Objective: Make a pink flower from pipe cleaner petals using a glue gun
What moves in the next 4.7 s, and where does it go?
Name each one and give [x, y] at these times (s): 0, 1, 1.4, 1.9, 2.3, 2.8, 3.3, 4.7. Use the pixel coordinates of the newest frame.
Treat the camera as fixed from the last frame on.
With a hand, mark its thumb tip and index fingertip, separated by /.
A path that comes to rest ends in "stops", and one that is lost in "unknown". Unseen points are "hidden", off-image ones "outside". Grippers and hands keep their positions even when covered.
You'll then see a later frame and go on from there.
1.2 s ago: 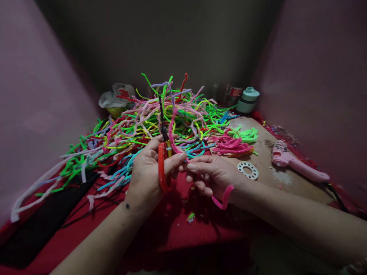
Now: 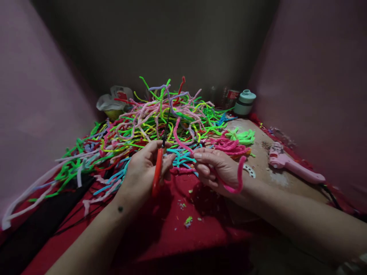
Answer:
scissors with red and yellow handles: [162, 148] [179, 158] [179, 159] [180, 160] [181, 162] [182, 162] hidden [162, 151]
hot pink pipe cleaner: [197, 157] [215, 163] [216, 164] [215, 165] [215, 167] [214, 168] [194, 181] [187, 171]
left hand: [176, 158]/[173, 152] [171, 166]/[179, 153] [172, 167]/[180, 159] [169, 169]/[177, 156] [172, 172]/[180, 164] [177, 171]/[184, 160] unknown
right hand: [194, 156]/[195, 158] [203, 146]/[204, 148] [201, 147]/[203, 148] [200, 150]/[204, 153] [200, 151]/[205, 155] [197, 152]/[201, 154] [184, 176]/[183, 178] [186, 173]/[190, 176]

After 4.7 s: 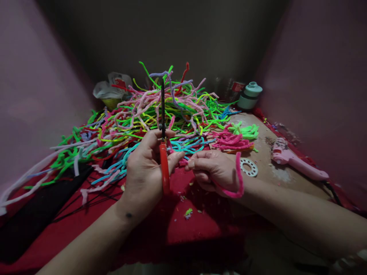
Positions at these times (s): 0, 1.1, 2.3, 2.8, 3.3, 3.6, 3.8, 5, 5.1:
scissors with red and yellow handles: [163, 141] [182, 151] [158, 134] [158, 135] [158, 135] [158, 135] [169, 140] [179, 150] [179, 151]
hot pink pipe cleaner: [189, 163] [217, 158] [201, 160] [196, 166] [199, 168] [199, 167] [203, 153] [205, 145] [205, 145]
left hand: [182, 151]/[172, 136] [172, 159]/[180, 141] [182, 147]/[177, 144] unknown
right hand: [187, 164]/[192, 168] [204, 144]/[210, 155] [194, 154]/[192, 157] [191, 156]/[188, 166] [190, 161]/[187, 165] [191, 159]/[190, 163] [196, 150]/[199, 153] [204, 142]/[208, 148] [203, 142]/[207, 148]

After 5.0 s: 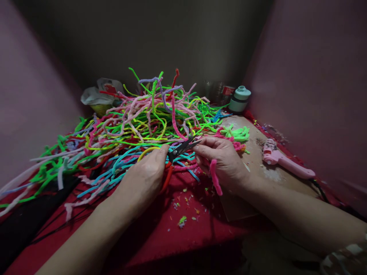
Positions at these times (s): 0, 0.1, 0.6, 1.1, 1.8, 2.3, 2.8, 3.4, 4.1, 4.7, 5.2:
scissors with red and yellow handles: [171, 157] [171, 157] [169, 153] [163, 150] [151, 144] [153, 145] [148, 144] [156, 146] [163, 151] [171, 155] [171, 155]
hot pink pipe cleaner: [196, 150] [196, 151] [200, 159] [188, 176] [189, 179] [186, 176] [186, 175] [179, 169] [183, 167] [207, 164] [205, 165]
left hand: [161, 164]/[170, 149] [162, 164]/[170, 149] [168, 164]/[171, 152] unknown
right hand: [194, 148]/[199, 154] [194, 148]/[198, 154] [191, 148]/[194, 153] [178, 172]/[178, 176] [179, 170]/[179, 179] [181, 174]/[180, 179] [177, 173]/[178, 177] [178, 170]/[180, 177] [184, 171]/[179, 177] [196, 147]/[192, 147] [195, 150]/[190, 154]

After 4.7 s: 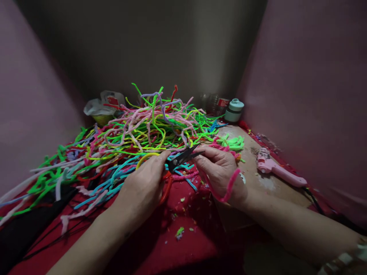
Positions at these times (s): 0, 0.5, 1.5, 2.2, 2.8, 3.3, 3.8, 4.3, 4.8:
scissors with red and yellow handles: [170, 165] [170, 164] [158, 160] [129, 148] [110, 144] [153, 155] [142, 152] [141, 152] [144, 151]
hot pink pipe cleaner: [204, 173] [202, 174] [193, 177] [171, 182] [163, 176] [174, 181] [167, 179] [173, 178] [174, 177]
left hand: [160, 174]/[170, 154] [160, 172]/[167, 153] [172, 170]/[171, 160] [158, 160]/[150, 146] [143, 153]/[129, 156] [175, 171]/[165, 162] [168, 164]/[157, 159] [168, 163]/[159, 151] [170, 163]/[158, 152]
right hand: [193, 157]/[189, 157] [192, 160]/[188, 164] [186, 171]/[181, 173] [173, 188]/[179, 195] [173, 190]/[170, 197] [177, 184]/[170, 195] [175, 188]/[177, 176] [177, 180]/[178, 186] [177, 181]/[184, 185]

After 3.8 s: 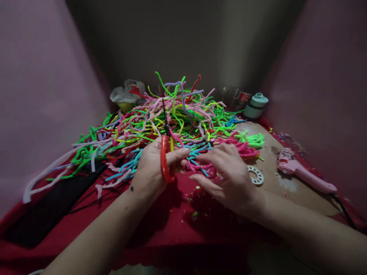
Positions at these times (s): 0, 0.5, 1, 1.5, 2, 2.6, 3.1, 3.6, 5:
scissors with red and yellow handles: [167, 136] [166, 135] [169, 135] [174, 138] [190, 154] [188, 153] [188, 152] [188, 152] [112, 118]
hot pink pipe cleaner: [188, 163] [195, 163] [195, 162] [199, 157] [209, 142] [207, 139] [206, 139] [205, 140] [187, 157]
left hand: [191, 150]/[180, 144] [192, 148]/[181, 137] [193, 148]/[181, 138] [189, 149]/[182, 150] [182, 161]/[190, 148] [176, 159]/[185, 141] [176, 157]/[183, 142] [175, 157]/[182, 144] [145, 125]/[136, 116]
right hand: [196, 172]/[199, 162] [198, 165]/[199, 171] [198, 166]/[204, 171] [202, 162]/[206, 167] [216, 153]/[211, 151] [215, 152]/[211, 150] [213, 151]/[210, 148] [213, 150]/[212, 151] [198, 164]/[203, 171]

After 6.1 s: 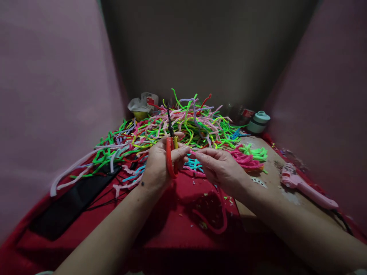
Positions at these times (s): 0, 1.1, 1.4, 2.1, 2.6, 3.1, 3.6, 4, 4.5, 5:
scissors with red and yellow handles: [171, 137] [200, 155] [199, 153] [196, 152] [196, 153] [188, 180] stops
hot pink pipe cleaner: [222, 199] [229, 199] [228, 197] [229, 198] [231, 197] [237, 203] [222, 204] [183, 162] [176, 145] [181, 157]
left hand: [191, 146]/[183, 135] [188, 166]/[199, 148] [186, 163]/[194, 145] [184, 160]/[189, 145] [190, 160]/[193, 153] [194, 159]/[195, 153] [182, 131]/[188, 138] [131, 101]/[137, 107] [154, 107]/[165, 115] [155, 112]/[172, 118]
right hand: [198, 154]/[194, 162] [214, 152]/[216, 150] [218, 150]/[216, 145] [217, 149]/[218, 150] [220, 144]/[221, 146] [218, 146]/[221, 149] [200, 166]/[196, 171] [195, 174]/[192, 182] [201, 161]/[198, 168] [196, 168]/[200, 179]

